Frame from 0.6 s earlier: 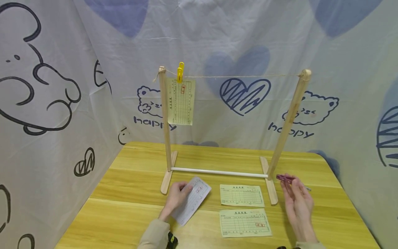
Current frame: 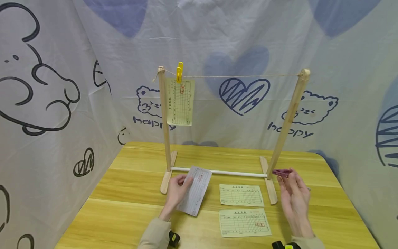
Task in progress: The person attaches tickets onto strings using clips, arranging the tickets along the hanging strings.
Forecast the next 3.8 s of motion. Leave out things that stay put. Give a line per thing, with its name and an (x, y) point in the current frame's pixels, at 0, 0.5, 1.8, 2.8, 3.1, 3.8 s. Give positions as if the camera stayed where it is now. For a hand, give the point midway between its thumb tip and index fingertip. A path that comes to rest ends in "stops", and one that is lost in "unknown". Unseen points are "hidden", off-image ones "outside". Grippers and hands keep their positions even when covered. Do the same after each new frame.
white paper ticket: (195, 191) (199, 184) (205, 165) (207, 155) (207, 152) (207, 142)
maroon clothespin: (282, 172) (278, 167) (264, 132) (254, 111) (251, 106) (245, 93)
left hand: (191, 175) (194, 169) (197, 152) (198, 141) (197, 138) (197, 131)
right hand: (284, 169) (281, 162) (268, 128) (258, 106) (255, 100) (248, 88)

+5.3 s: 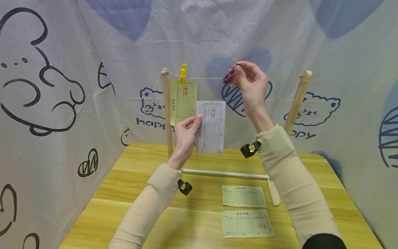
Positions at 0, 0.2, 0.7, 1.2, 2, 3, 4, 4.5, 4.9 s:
white paper ticket: (211, 127) (211, 126) (211, 121) (212, 118) (213, 113) (213, 110) stops
maroon clothespin: (231, 75) (230, 73) (225, 71) (220, 71) (217, 73) (215, 76) stops
left hand: (200, 116) (200, 115) (201, 111) (201, 107) (202, 103) (202, 100) stops
right hand: (232, 69) (231, 67) (225, 63) (219, 62) (215, 64) (212, 67) (210, 70) stops

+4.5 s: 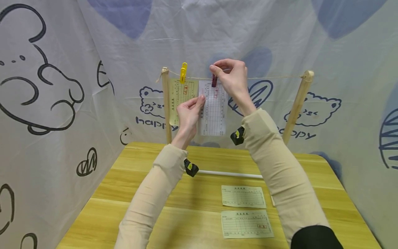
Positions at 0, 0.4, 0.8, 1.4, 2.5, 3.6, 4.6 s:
left hand: (203, 98) (203, 98) (203, 98) (202, 98) (200, 99) (199, 98) (218, 182)
right hand: (210, 69) (210, 70) (210, 70) (210, 71) (211, 72) (211, 72) (259, 172)

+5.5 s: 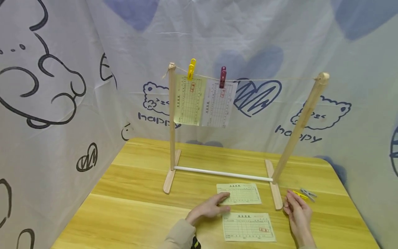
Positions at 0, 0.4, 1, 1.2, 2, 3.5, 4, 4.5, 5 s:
pale green paper ticket: (239, 194) (226, 193) (210, 194) (206, 197) (205, 197) (197, 198) (197, 198) (195, 200) (196, 201)
left hand: (227, 197) (215, 196) (199, 196) (195, 196) (212, 188) (205, 188) (205, 188) (202, 189) (202, 187)
right hand: (281, 187) (279, 189) (278, 190) (278, 190) (277, 190) (276, 191) (276, 190) (282, 190) (299, 196)

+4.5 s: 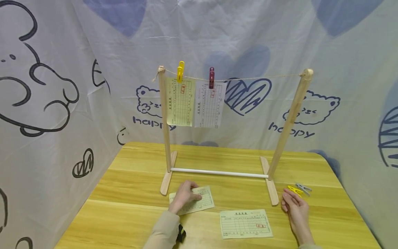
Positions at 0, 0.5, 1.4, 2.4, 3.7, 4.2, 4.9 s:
right hand: (277, 186) (295, 191) (292, 191) stops

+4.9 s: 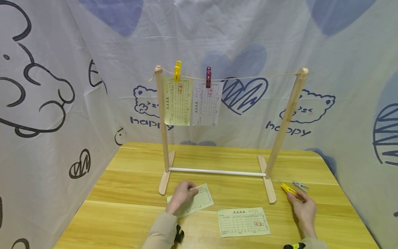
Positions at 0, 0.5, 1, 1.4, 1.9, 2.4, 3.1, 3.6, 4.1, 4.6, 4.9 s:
pale green paper ticket: (190, 201) (191, 201) (191, 200) (193, 199) (195, 195) (200, 190) (206, 185) (210, 182) (211, 177) (214, 173) (217, 171)
yellow clothespin: (289, 190) (290, 188) (287, 188) (285, 187) (285, 184) (283, 180) (276, 173) (275, 167) (273, 156) (273, 150) (272, 147)
left hand: (197, 187) (197, 186) (196, 186) (196, 183) (196, 179) (198, 172) (202, 168) (204, 165) (204, 160) (206, 157) (208, 156)
right hand: (286, 188) (287, 186) (284, 185) (284, 182) (283, 178) (282, 174) (277, 168) (275, 163) (272, 153) (273, 146) (272, 143)

